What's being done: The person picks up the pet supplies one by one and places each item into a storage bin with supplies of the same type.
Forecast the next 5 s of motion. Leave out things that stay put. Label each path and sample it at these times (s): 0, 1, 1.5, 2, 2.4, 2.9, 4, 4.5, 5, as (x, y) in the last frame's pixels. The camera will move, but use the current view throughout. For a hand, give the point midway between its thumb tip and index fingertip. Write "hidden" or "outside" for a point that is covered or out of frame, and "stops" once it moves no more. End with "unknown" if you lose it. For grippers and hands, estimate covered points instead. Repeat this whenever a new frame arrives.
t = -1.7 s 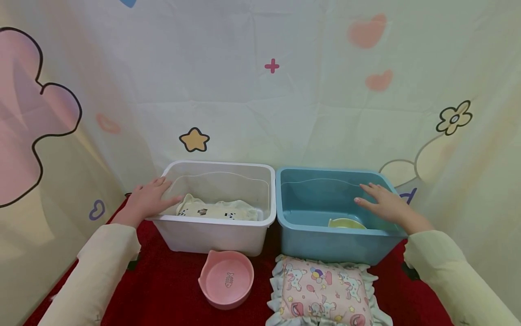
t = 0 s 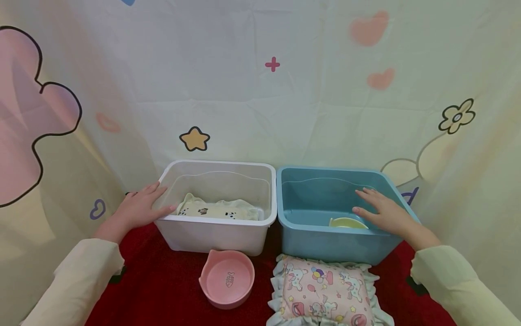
right hand: (351, 199) (348, 206) (345, 209) (341, 212) (337, 216) (334, 221) (328, 231) (326, 237) (326, 240)

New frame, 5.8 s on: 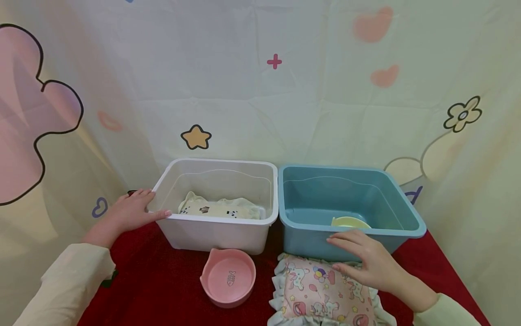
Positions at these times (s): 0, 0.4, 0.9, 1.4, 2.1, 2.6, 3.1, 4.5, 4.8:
right hand: (328, 249) (327, 253) (325, 255) (326, 257) (326, 258) (327, 259) (328, 262) (327, 267) (328, 268)

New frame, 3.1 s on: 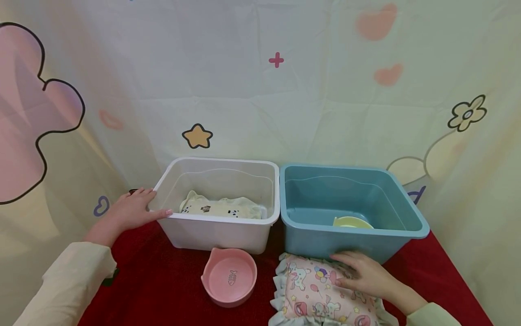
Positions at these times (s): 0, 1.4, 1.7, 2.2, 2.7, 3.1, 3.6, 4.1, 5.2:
right hand: (330, 262) (329, 267) (330, 269) (331, 270) (328, 273) stops

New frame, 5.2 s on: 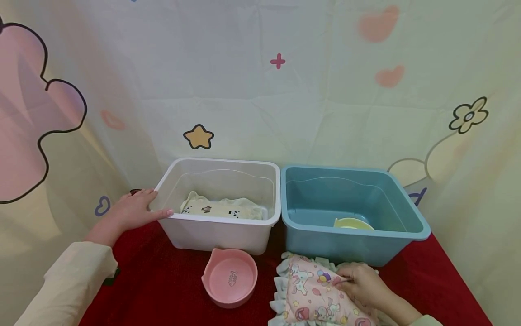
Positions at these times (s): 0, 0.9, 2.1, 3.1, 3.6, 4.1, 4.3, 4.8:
pink cartoon pillow with white ruffles: (329, 293) (328, 291) (324, 286) (319, 284) (315, 281) (312, 278) (310, 277) (306, 275)
right hand: (330, 275) (330, 273) (328, 265) (323, 261) (320, 260) (318, 256) (317, 255) (311, 254)

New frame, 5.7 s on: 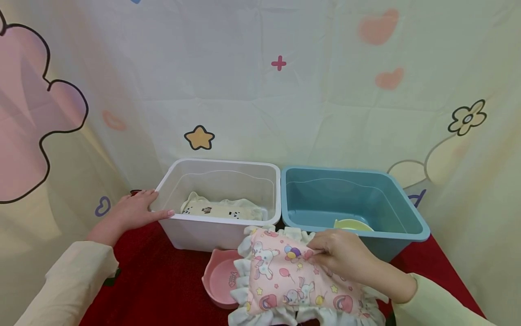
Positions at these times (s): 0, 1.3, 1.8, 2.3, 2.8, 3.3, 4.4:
pink cartoon pillow with white ruffles: (299, 273) (286, 262) (281, 252) (277, 247) (273, 242) (268, 238) (258, 228)
right hand: (307, 252) (294, 239) (290, 230) (286, 225) (283, 221) (278, 218) (268, 209)

